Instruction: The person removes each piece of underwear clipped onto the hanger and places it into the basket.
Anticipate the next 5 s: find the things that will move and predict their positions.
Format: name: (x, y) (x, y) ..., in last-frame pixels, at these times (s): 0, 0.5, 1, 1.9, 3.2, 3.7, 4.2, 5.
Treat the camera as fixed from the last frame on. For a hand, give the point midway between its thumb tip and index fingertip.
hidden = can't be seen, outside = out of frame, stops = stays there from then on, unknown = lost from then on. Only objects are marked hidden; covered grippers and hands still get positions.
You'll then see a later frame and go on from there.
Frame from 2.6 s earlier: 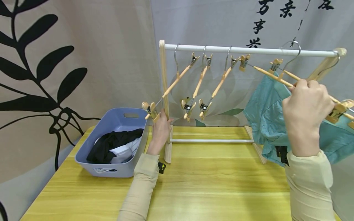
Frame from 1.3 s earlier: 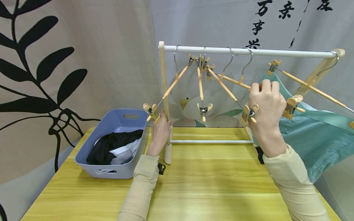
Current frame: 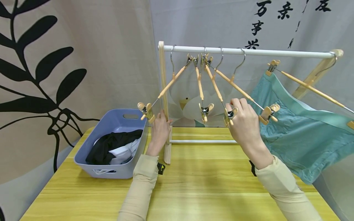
wooden clip hanger: (309, 87) (309, 87) (309, 87) (308, 87) (310, 82) (298, 88) (283, 94) (264, 102)
teal underwear: (300, 134) (300, 134) (300, 134) (300, 134) (281, 126) (276, 129) (266, 135) (254, 140)
right hand: (226, 105) (235, 107) (254, 101) (309, 88) (318, 84) (307, 90) (292, 96) (273, 106)

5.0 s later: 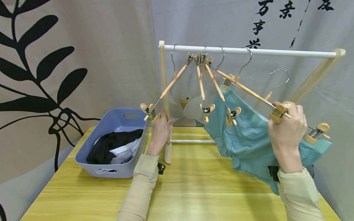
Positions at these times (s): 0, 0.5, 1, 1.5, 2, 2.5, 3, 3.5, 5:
wooden clip hanger: (265, 103) (255, 106) (245, 114) (232, 123) (224, 131) (220, 134) (219, 133) (219, 133) (216, 134)
teal underwear: (255, 141) (246, 145) (235, 149) (224, 153) (219, 158) (214, 161) (213, 162) (212, 162) (226, 176)
left hand: (164, 114) (165, 114) (165, 110) (179, 106) (179, 110) (176, 118) (175, 118) (174, 118) (172, 118)
right hand: (274, 106) (261, 108) (251, 116) (239, 125) (231, 131) (227, 134) (226, 133) (226, 133) (222, 133)

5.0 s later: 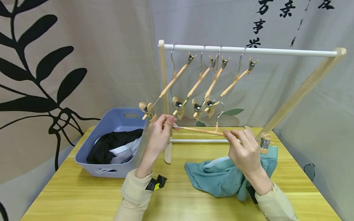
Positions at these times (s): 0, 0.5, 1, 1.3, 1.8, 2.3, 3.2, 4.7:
wooden clip hanger: (216, 133) (209, 137) (204, 139) (202, 137) (202, 137) (202, 137) (203, 138) (213, 136)
teal underwear: (226, 176) (222, 177) (226, 177) (227, 175) (228, 175) (228, 175) (221, 182) (222, 183)
left hand: (172, 118) (196, 134) (196, 138) (194, 137) (194, 137) (194, 137) (195, 137) (233, 177)
right hand: (222, 133) (216, 136) (225, 133) (241, 130) (240, 134) (240, 134) (241, 135) (222, 139)

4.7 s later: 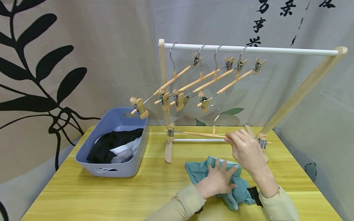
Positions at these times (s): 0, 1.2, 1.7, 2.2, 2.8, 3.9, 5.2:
wooden clip hanger: (213, 136) (222, 135) (223, 135) (224, 135) (227, 134) (236, 130) (296, 101)
teal underwear: (222, 182) (193, 162) (141, 133) (117, 135) (117, 148) stops
left hand: (233, 176) (184, 155) (128, 131) (102, 129) (126, 127) (165, 114) (164, 115)
right hand: (222, 138) (231, 137) (232, 137) (233, 137) (236, 136) (245, 133) (312, 105)

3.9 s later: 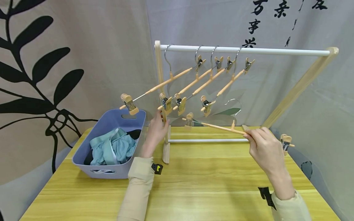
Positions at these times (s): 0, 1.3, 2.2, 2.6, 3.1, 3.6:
wooden clip hanger: (232, 130) (289, 100) (287, 79) (278, 82) (265, 85) hidden
right hand: (241, 133) (305, 105) (301, 84) (289, 86) (276, 88) unknown

